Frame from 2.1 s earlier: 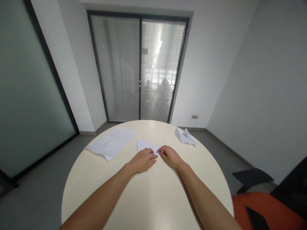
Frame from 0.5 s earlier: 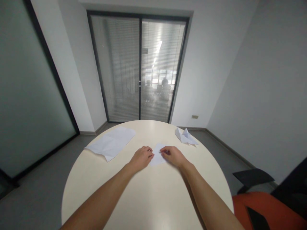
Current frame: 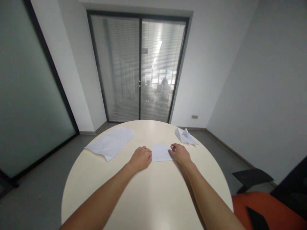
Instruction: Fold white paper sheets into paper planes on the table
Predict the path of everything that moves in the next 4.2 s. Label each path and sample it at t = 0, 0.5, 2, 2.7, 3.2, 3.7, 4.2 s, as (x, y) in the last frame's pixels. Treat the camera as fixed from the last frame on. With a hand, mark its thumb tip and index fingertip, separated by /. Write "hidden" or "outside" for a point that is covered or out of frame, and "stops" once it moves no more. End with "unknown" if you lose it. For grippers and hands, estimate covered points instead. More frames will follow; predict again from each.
folded white paper: (160, 153) (160, 153) (155, 149) stops
left hand: (151, 156)/(152, 158) (154, 159)/(152, 157) (149, 155)/(148, 153) (149, 154)/(148, 152) (145, 149)/(146, 150) (143, 150)/(148, 146) (145, 151)/(150, 150)
right hand: (170, 150)/(172, 147) (172, 151)/(172, 146) (165, 155)/(163, 148) (165, 151)/(164, 152) (168, 149)/(166, 149) (170, 150)/(166, 147) (170, 151)/(165, 150)

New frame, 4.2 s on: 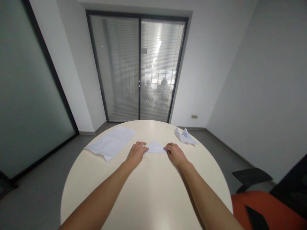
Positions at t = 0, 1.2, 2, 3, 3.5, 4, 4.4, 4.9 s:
left hand: (144, 151)/(149, 150) (151, 155)/(152, 152) (151, 156)/(153, 153) (148, 153)/(150, 154) (148, 153)/(149, 154) (146, 151)/(148, 151) (145, 146)/(145, 146) (145, 144)/(146, 143)
right hand: (169, 150)/(164, 149) (161, 155)/(160, 151) (160, 153)/(159, 153) (160, 154)/(158, 153) (162, 154)/(158, 152) (162, 147)/(160, 148) (167, 142)/(166, 142) (170, 139)/(174, 134)

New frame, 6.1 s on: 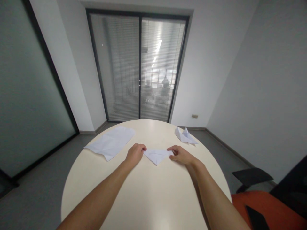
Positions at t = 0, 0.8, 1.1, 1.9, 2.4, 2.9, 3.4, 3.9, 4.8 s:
folded white paper: (157, 156) (156, 156) (155, 156) (152, 153) (153, 153) (154, 154) (156, 158) (158, 163) (158, 164)
left hand: (142, 150)/(146, 150) (146, 151)/(148, 151) (152, 154)/(151, 150) (156, 157)/(153, 153) (158, 159)/(153, 150) (156, 159)/(155, 150) (156, 166)/(158, 157) (157, 177)/(162, 162) unknown
right hand: (171, 157)/(168, 150) (168, 152)/(168, 153) (166, 156)/(168, 157) (161, 160)/(161, 160) (162, 160)/(160, 157) (161, 162)/(158, 155) (158, 165)/(156, 150) (165, 150)/(163, 146) (165, 151)/(162, 146)

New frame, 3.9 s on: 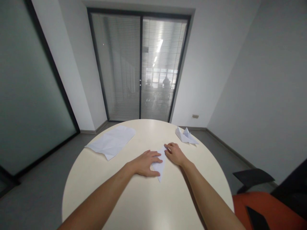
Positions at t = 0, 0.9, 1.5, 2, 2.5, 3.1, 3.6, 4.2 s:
folded white paper: (159, 164) (159, 164) (159, 164) (159, 163) (159, 160) (158, 152) (158, 151) (157, 149)
right hand: (166, 151)/(164, 146) (166, 152)/(162, 146) (167, 152)/(162, 147) (167, 151)/(163, 149) (169, 157)/(164, 154) (167, 155)/(167, 146) (166, 154)/(167, 146) (168, 152)/(166, 150)

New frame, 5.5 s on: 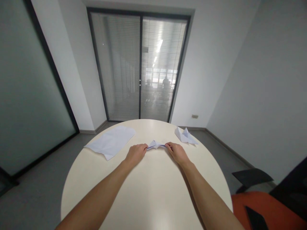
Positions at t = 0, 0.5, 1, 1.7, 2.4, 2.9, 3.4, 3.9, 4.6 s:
folded white paper: (155, 145) (155, 146) (154, 144) (154, 147) (155, 151) (156, 154) (158, 155) (156, 153) (155, 153)
left hand: (146, 148)/(148, 149) (142, 146)/(146, 145) (145, 144)/(146, 143) (150, 151)/(149, 149) (154, 158)/(155, 151) (156, 160)/(159, 155) (155, 158)/(157, 154) (153, 155)/(153, 153) (152, 155)/(153, 152)
right hand: (166, 145)/(165, 147) (169, 147)/(164, 143) (165, 143)/(162, 139) (156, 155)/(152, 150) (158, 157)/(154, 148) (158, 153)/(158, 150) (162, 152)/(159, 150) (163, 154)/(158, 153) (158, 162)/(156, 157)

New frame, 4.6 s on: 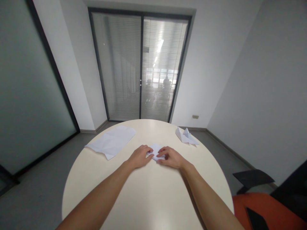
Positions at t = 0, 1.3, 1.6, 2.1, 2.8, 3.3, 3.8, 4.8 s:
folded white paper: (155, 153) (157, 157) (157, 156) (156, 157) (157, 159) stops
right hand: (158, 162)/(157, 157) (162, 152)/(160, 154) (162, 151)/(159, 148) (161, 153)/(156, 148) (160, 153)/(157, 153) (166, 154)/(161, 152) (166, 154)/(166, 157) (165, 152)/(164, 153)

